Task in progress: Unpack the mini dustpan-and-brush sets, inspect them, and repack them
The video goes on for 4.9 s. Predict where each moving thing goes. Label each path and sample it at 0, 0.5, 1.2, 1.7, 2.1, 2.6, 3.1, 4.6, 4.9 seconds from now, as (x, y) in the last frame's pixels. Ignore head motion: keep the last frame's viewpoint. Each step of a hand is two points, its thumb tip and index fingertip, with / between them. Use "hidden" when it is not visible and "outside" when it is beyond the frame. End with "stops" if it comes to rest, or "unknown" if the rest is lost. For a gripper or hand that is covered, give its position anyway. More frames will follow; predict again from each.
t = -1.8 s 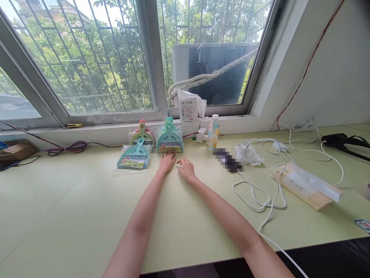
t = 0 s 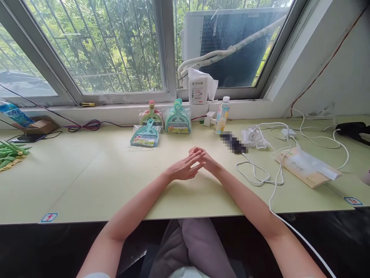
left hand: (196, 172)/(208, 164) (196, 172)/(210, 169) (197, 172)/(210, 169) (193, 153)/(186, 140) (188, 149)/(181, 140) (185, 147)/(180, 142) (180, 146)/(177, 143) (189, 153)/(185, 145) (188, 152)/(186, 144)
right hand: (194, 155)/(193, 155) (199, 161)/(195, 158) (197, 158)/(194, 159) (194, 151)/(193, 152) (192, 154)/(190, 153) (191, 156)/(188, 155) (190, 158)/(186, 157) (190, 153)/(188, 153) (190, 153)/(189, 152)

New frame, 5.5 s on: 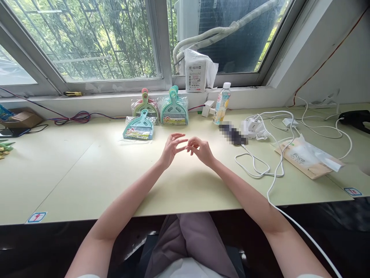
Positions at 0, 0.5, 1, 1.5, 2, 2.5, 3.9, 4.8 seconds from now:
left hand: (179, 140)/(182, 135) (180, 141)/(182, 137) (174, 135)/(182, 137) (180, 140)/(181, 139) (131, 135)/(123, 130) (132, 137)/(127, 130) (133, 138)/(132, 135) (140, 139)/(140, 137)
right hand: (186, 147)/(188, 147) (185, 148)/(188, 149) (183, 149)/(185, 148) (184, 148)/(186, 149) (184, 150)/(184, 152) (184, 151)/(184, 153) (184, 155)/(184, 156) (184, 156)/(183, 157)

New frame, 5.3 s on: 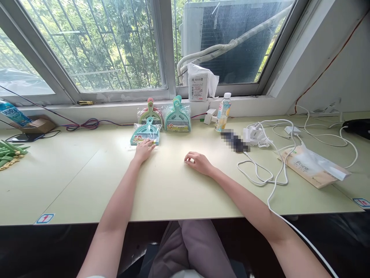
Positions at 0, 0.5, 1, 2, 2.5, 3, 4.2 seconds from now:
teal mini dustpan: (146, 134) (189, 152) (188, 154) (187, 154) (189, 151) (189, 150) (182, 147)
teal mini brush: (147, 130) (188, 149) (187, 151) (187, 150) (188, 147) (188, 146) (180, 143)
clear plastic bag: (146, 135) (189, 154) (188, 156) (188, 157) (189, 154) (188, 154) (181, 151)
colorful paper label card: (143, 140) (195, 162) (189, 162) (189, 162) (192, 159) (191, 159) (182, 155)
left hand: (156, 146)/(155, 141) (193, 165)/(199, 163) (166, 145)/(169, 142) (171, 150)/(168, 145) (173, 150)/(168, 144) (174, 151)/(169, 146) (171, 145)/(170, 140)
right hand: (187, 161)/(186, 163) (199, 149)/(200, 146) (199, 151)/(199, 146) (198, 150)/(198, 145) (200, 143)/(200, 140) (200, 144)/(200, 140) (190, 154)/(189, 155)

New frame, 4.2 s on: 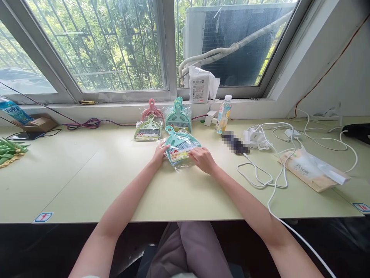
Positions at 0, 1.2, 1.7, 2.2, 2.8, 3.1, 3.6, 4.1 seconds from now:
teal mini dustpan: (182, 148) (187, 147) stops
clear plastic bag: (181, 151) (180, 149) (151, 136) (143, 137) (145, 141) (147, 145) stops
colorful paper label card: (182, 155) (194, 152) stops
left hand: (171, 145)/(170, 140) (170, 145)/(169, 144) (140, 142)/(136, 141) (128, 143)/(124, 141) (127, 146)/(121, 139) (131, 142)/(124, 134) (165, 146)/(172, 141) (164, 147)/(170, 146)
right hand: (190, 155)/(188, 156) (197, 147)/(198, 145) stops

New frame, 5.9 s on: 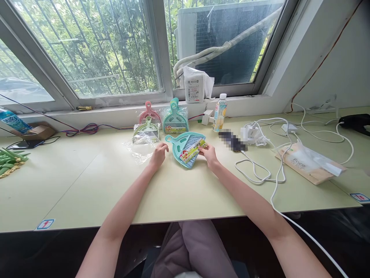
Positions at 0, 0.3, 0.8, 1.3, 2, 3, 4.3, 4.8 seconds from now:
teal mini dustpan: (187, 148) (187, 148) (183, 150) (184, 159) (186, 160) (178, 157) stops
teal mini brush: (183, 146) (184, 146) (181, 149) (184, 156) (185, 156) (212, 148) (206, 157) (204, 159)
colorful paper label card: (193, 151) (193, 151) (198, 142) (226, 143) (220, 147) stops
left hand: (162, 151)/(169, 153) (165, 151)/(169, 153) (173, 145)/(176, 145) (175, 146)/(179, 150) (180, 149)/(183, 156) (167, 146)/(168, 152) (162, 148)/(166, 148) (164, 150)/(167, 150)
right hand: (197, 146)/(198, 145) (197, 146)/(199, 144) (204, 142)/(199, 145) (223, 140)/(214, 137) (189, 150)/(190, 152) (215, 136)/(212, 144) (208, 142)/(208, 150) (200, 150)/(204, 151)

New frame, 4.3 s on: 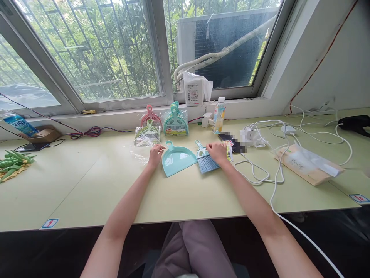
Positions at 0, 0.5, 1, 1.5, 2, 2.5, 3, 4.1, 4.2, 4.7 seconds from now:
teal mini dustpan: (177, 160) (177, 160) (182, 163) (194, 164) (193, 166) (195, 165) stops
teal mini brush: (205, 158) (204, 161) (196, 165) (196, 167) (195, 169) (196, 168) stops
left hand: (163, 150)/(166, 149) (165, 152)/(167, 151) (169, 153)/(174, 154) (181, 159)/(182, 161) (177, 160)/(183, 157) (175, 160)/(182, 157) (175, 161)/(182, 158) (179, 161)/(185, 161) (179, 161)/(185, 161) (176, 161)/(185, 158)
right hand: (207, 144)/(208, 152) (200, 152)/(203, 153) (192, 154)/(195, 155) (191, 158)/(194, 159) (187, 163)/(190, 161) stops

